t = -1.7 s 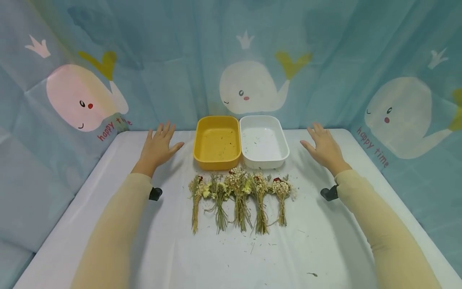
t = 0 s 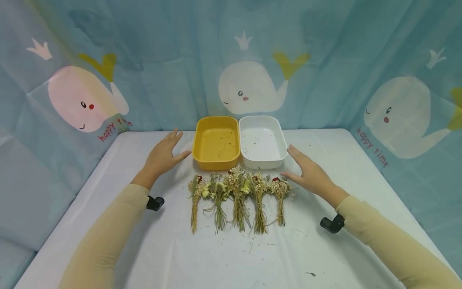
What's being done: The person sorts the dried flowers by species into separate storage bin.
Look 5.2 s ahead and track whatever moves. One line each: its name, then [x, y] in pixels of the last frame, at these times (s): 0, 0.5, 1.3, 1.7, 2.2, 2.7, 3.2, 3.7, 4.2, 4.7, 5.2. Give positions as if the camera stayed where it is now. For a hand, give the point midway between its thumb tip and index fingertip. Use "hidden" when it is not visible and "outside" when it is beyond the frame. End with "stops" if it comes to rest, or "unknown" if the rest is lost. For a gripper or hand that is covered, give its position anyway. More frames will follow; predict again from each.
left hand: [180, 142] [183, 144] [182, 146] [186, 152] stops
right hand: [282, 161] [274, 170] [264, 188] [261, 194] [257, 199] [255, 201] [252, 202] [250, 200] [251, 197] [253, 194] [260, 192]

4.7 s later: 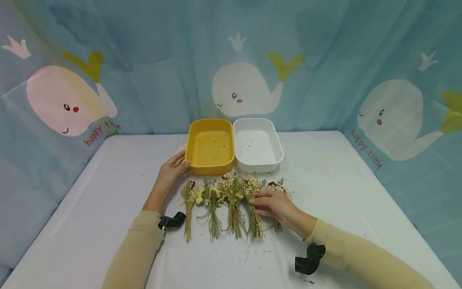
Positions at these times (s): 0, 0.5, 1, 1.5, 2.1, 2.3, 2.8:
white and red dried flower bunch: [252, 203] [259, 202] [264, 192] [261, 166] [256, 147] [256, 143] [253, 137]
right hand: [248, 199] [256, 197] [261, 186] [259, 165] [256, 145] [254, 140] [251, 133]

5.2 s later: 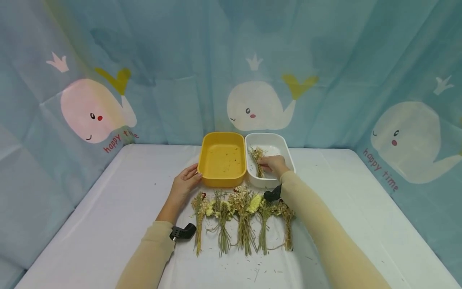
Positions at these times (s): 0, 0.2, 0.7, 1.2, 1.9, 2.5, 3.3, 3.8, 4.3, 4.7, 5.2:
right hand: [255, 160] [255, 161] [255, 162] [256, 162] [258, 158] [269, 172] [286, 199] [292, 213] [294, 219] [293, 224] [288, 228]

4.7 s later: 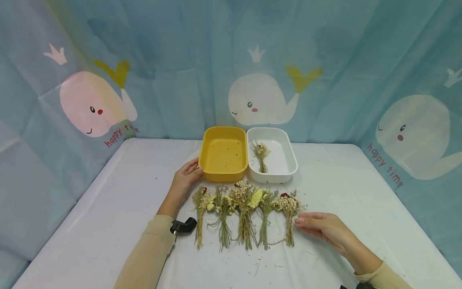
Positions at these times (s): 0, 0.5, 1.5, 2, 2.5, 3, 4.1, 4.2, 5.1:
white and red dried flower bunch: [289, 213] [289, 213] [285, 210] [285, 208] [287, 209] [294, 206] [284, 174] [283, 172] [274, 154]
right hand: [295, 220] [289, 224] [282, 219] [280, 218] [284, 217] [291, 217] [283, 184] [282, 181] [273, 162]

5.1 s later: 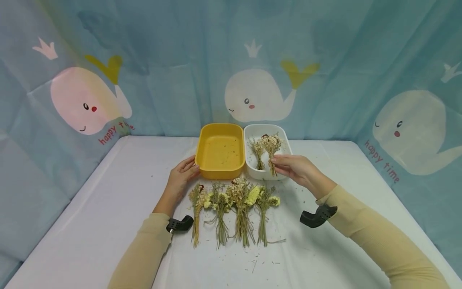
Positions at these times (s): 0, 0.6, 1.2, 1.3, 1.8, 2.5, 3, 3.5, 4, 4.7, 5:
white and red dried flower bunch: [271, 151] [267, 145] [262, 145] [261, 146] [259, 147] stops
right hand: [271, 159] [266, 153] [259, 151] [259, 151] [256, 152] [254, 156] [255, 155] [262, 155] [271, 172] [275, 195] [273, 203]

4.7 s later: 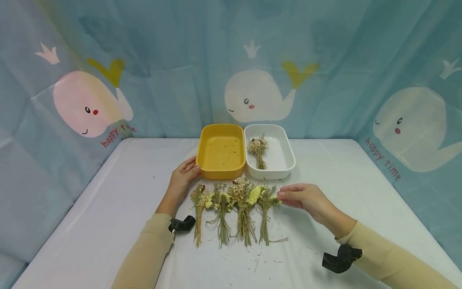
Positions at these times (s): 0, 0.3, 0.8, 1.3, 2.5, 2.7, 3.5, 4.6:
yellow and green dried flower bunch: [265, 211] [265, 211] [265, 211] [265, 211] [265, 211] [266, 211] [278, 210] [274, 186]
right hand: [276, 194] [274, 203] [270, 211] [265, 215] [261, 217] [262, 217] [274, 218] [272, 193]

